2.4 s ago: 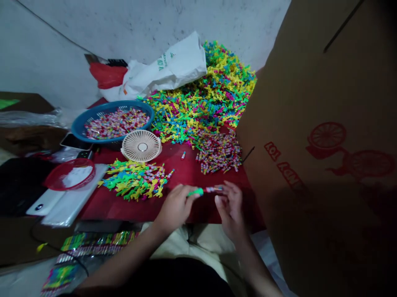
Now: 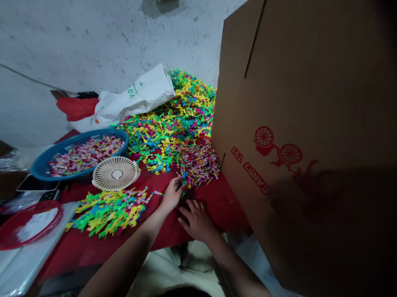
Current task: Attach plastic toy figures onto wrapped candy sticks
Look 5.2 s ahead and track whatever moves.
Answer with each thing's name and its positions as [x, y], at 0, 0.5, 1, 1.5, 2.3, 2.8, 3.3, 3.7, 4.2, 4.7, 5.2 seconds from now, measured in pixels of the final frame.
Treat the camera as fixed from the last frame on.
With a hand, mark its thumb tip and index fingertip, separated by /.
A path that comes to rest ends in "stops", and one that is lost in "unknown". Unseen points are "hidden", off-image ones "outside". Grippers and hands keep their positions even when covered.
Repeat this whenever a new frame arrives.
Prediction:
green plastic toy figure: hidden hidden [180, 200] [169, 209] [176, 226] [175, 231] [171, 218] hidden hidden hidden hidden
wrapped candy stick: [158, 193] [166, 198] [176, 204] [186, 210] [190, 224] [185, 230] [180, 216] hidden hidden hidden hidden
magenta plastic toy figure: hidden hidden hidden hidden hidden hidden hidden hidden [199, 203] [178, 200] [170, 214]
wrapped candy stick: hidden hidden hidden hidden hidden hidden hidden hidden hidden [209, 203] [198, 217]
small bunch of colorful toy figures: [184, 180] [180, 196] [188, 197] stops
left hand: [184, 185]/[183, 178] [175, 193]/[176, 190] [174, 204]/[180, 202] [170, 210]/[170, 210] [174, 230]/[179, 225] [171, 232]/[177, 231] [167, 219]/[167, 222] [132, 202]/[129, 196] [190, 206]/[194, 206] [183, 205]/[181, 203] [182, 215]/[178, 214]
right hand: [181, 219]/[177, 209] [159, 220]/[158, 210] [166, 220]/[163, 211] [187, 207]/[188, 205] [191, 226]/[186, 221] [189, 232]/[180, 231] [188, 221]/[186, 212] [204, 198]/[202, 194] [216, 177]/[216, 175] [205, 197]/[208, 200] [193, 216]/[193, 216]

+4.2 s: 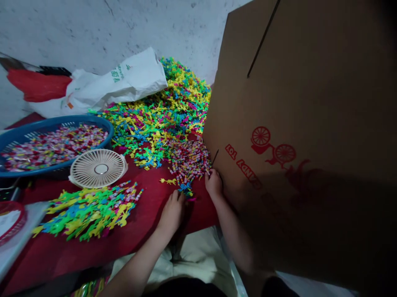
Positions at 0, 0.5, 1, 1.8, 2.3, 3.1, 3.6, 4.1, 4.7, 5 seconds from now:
magenta plastic toy figure: [192, 199] [172, 196] [170, 211] [167, 224] [165, 220] hidden hidden hidden hidden hidden
wrapped candy stick: hidden [203, 198] [197, 212] [201, 226] [190, 223] hidden hidden hidden hidden hidden
yellow plastic toy figure: hidden hidden hidden hidden hidden [187, 212] [172, 212] [168, 216] [168, 222] [170, 227]
wrapped candy stick: hidden hidden hidden hidden hidden hidden [196, 211] [196, 217] [198, 218] [200, 221]
left hand: [184, 202]/[187, 201] [177, 202]/[175, 200] [183, 211]/[177, 211] [187, 224]/[176, 225] [183, 219]/[176, 221] [171, 211]/[172, 206] [181, 213]/[169, 202] [173, 217]/[161, 213] [175, 221]/[166, 223] [177, 226]/[170, 227]
right hand: [208, 173]/[208, 171] [199, 193]/[201, 195] [193, 212]/[192, 212] [196, 228]/[198, 228] [192, 228]/[187, 230] [203, 180]/[203, 179] [197, 211]/[192, 208] [195, 219]/[191, 215] [198, 222]/[193, 218] [199, 224]/[195, 221]

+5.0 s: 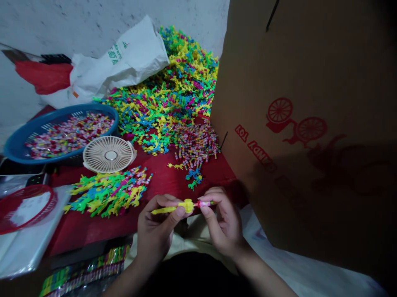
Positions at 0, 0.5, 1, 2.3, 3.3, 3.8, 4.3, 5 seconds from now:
green and yellow plastic toy figure: hidden hidden hidden hidden [189, 206] [194, 218] [195, 219] [194, 223]
wrapped candy stick: hidden hidden hidden hidden [208, 200] [210, 215] [213, 215] [211, 220]
left hand: [181, 208]/[175, 208] [183, 210]/[176, 210] [183, 214]/[176, 214] [122, 184]/[112, 180] [191, 208]/[196, 211] [195, 221]/[195, 231] [195, 222]/[192, 233] [195, 226]/[191, 238]
right hand: [204, 206]/[200, 203] [207, 207]/[203, 205] [210, 211]/[206, 207] [207, 159]/[210, 160] [205, 201]/[203, 199] [206, 219]/[203, 216] [208, 220]/[205, 215] [207, 224]/[204, 224]

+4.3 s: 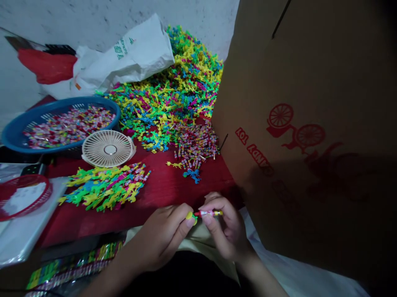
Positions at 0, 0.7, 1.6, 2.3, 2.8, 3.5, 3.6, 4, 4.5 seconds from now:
blue plastic toy figure: hidden hidden [193, 173] [187, 177] [175, 190] [175, 197] [175, 200] [174, 204] [176, 206]
wrapped candy stick: hidden hidden hidden hidden [197, 185] [208, 195] [204, 198] [205, 202] [198, 208]
left hand: [192, 219]/[188, 231] [191, 224]/[186, 236] [110, 179]/[101, 178] [181, 181]/[184, 179] [179, 191]/[170, 188] [185, 199]/[181, 190] [185, 199]/[183, 193] [186, 204]/[182, 200] [187, 207]/[186, 205]
right hand: [204, 219]/[202, 213] [203, 223]/[200, 222] [207, 175]/[205, 174] [198, 166]/[200, 164] [200, 185]/[195, 183] [202, 194]/[203, 195] [202, 194]/[204, 195] [199, 203]/[199, 203] [198, 209]/[196, 209]

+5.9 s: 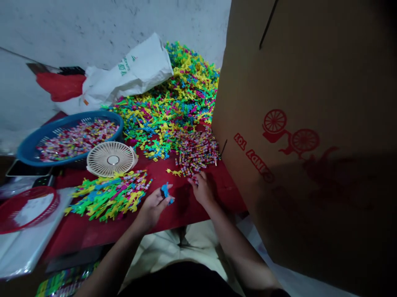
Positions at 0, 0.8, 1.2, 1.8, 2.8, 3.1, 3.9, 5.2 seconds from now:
blue plastic toy figure: [167, 193] [160, 209] [158, 214] [127, 189] hidden hidden hidden hidden
wrapped candy stick: [194, 179] [191, 209] [191, 214] [141, 184] hidden hidden hidden hidden
blue plastic toy figure: hidden hidden hidden hidden hidden [171, 175] [180, 187] [170, 211]
small bunch of mostly yellow toy figures: hidden hidden hidden hidden [160, 152] [174, 175] [180, 178] [175, 184]
left hand: [173, 198]/[170, 188] [171, 209]/[157, 209] [170, 214]/[155, 215] [137, 187]/[135, 187] [156, 156]/[155, 150] [167, 180]/[168, 174] [178, 189]/[180, 185] [185, 213]/[176, 214]
right hand: [191, 179]/[192, 180] [189, 212]/[183, 207] [190, 220]/[182, 212] [197, 188]/[195, 186] [197, 194]/[195, 195] [198, 194]/[196, 196] [187, 208]/[185, 203] [197, 219]/[191, 209]

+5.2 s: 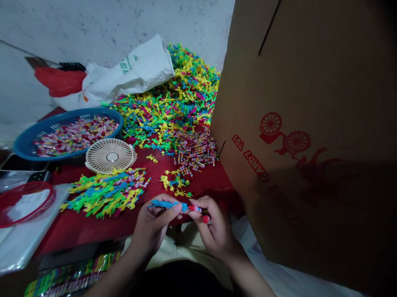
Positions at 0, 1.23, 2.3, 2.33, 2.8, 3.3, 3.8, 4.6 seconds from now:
blue plastic toy figure: [170, 205] [171, 216] hidden hidden hidden hidden hidden hidden
wrapped candy stick: [195, 209] [197, 219] hidden hidden hidden hidden hidden hidden
yellow toy figure with green base: hidden hidden [183, 195] [184, 195] [188, 197] [170, 213] [166, 238] [152, 256]
wrapped candy stick: [207, 219] [211, 234] [195, 200] [195, 201] [205, 205] [198, 209] [197, 229] [187, 245]
left hand: [184, 208]/[176, 209] [185, 219]/[180, 221] [100, 193]/[106, 190] [98, 193]/[105, 190] [156, 197]/[155, 192] [180, 212]/[172, 214] [179, 236]/[167, 240] [168, 253]/[155, 260]
right hand: [195, 215]/[190, 205] [200, 224]/[191, 218] [187, 197]/[188, 194] [187, 197]/[188, 195] [189, 201]/[192, 202] [198, 211]/[193, 211] [194, 233]/[188, 228] [183, 249]/[179, 253]

